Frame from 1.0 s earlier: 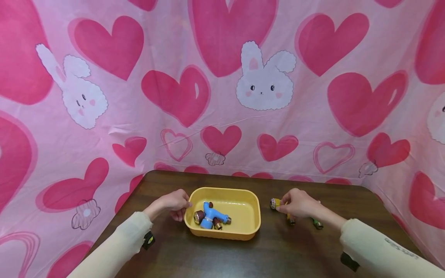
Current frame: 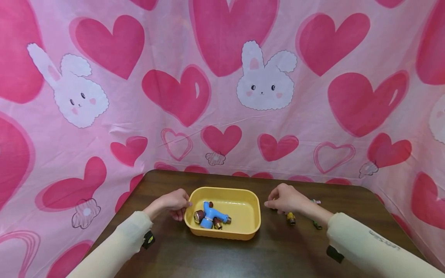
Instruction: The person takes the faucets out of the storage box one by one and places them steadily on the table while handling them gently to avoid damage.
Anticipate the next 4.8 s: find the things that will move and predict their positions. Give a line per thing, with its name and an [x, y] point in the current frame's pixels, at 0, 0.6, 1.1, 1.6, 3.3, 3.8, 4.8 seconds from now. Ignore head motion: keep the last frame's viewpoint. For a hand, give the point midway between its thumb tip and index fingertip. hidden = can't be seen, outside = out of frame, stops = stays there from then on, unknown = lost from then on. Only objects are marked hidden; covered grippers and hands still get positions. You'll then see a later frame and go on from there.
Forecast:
right hand: [267, 207] [262, 208] [258, 208] [253, 208] [236, 211] [231, 211] [223, 212]

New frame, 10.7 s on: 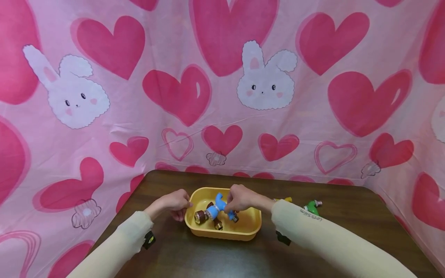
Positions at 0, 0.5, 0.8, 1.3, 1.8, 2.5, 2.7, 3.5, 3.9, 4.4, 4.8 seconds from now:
blue faucet: [220, 207] [223, 206] [225, 207] [228, 207] [230, 205] [234, 206] [235, 206] [242, 206] [246, 207] [250, 206] [254, 206]
right hand: [227, 214] [230, 214] [231, 215] [235, 215] [237, 214] [241, 216] [242, 216] [248, 216] [253, 216] [257, 216] [261, 216]

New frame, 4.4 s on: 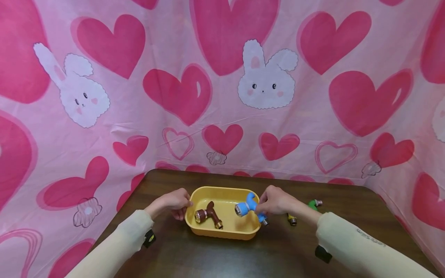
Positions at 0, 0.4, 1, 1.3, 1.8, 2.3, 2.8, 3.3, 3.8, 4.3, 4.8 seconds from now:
blue faucet: [251, 205] [255, 205] [260, 206] [262, 206] [265, 207] [270, 209] [275, 213] [278, 216] [281, 219] [284, 223] [287, 228]
right hand: [258, 215] [261, 215] [266, 217] [269, 217] [273, 219] [277, 221] [285, 225] [286, 229] [289, 231] [294, 237] [296, 242]

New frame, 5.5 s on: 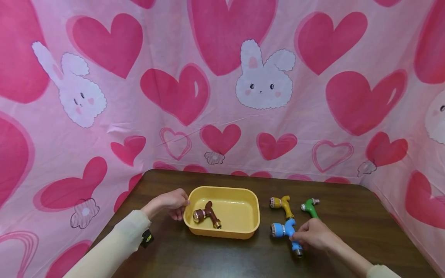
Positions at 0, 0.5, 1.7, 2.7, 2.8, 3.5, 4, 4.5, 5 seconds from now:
blue faucet: [289, 230] [291, 234] [293, 238] stops
right hand: [295, 243] [298, 247] [299, 251] stops

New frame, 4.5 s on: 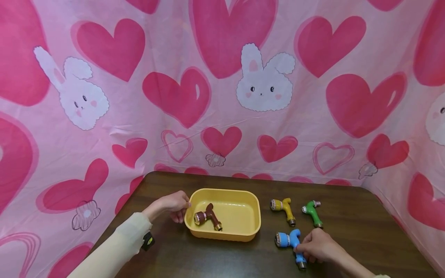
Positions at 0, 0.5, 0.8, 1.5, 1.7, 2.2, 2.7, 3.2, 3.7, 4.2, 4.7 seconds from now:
right hand: [301, 255] [300, 255] [299, 255] [303, 254] [304, 255] [301, 255] [301, 253] [303, 249] [303, 243] [300, 238] [295, 235]

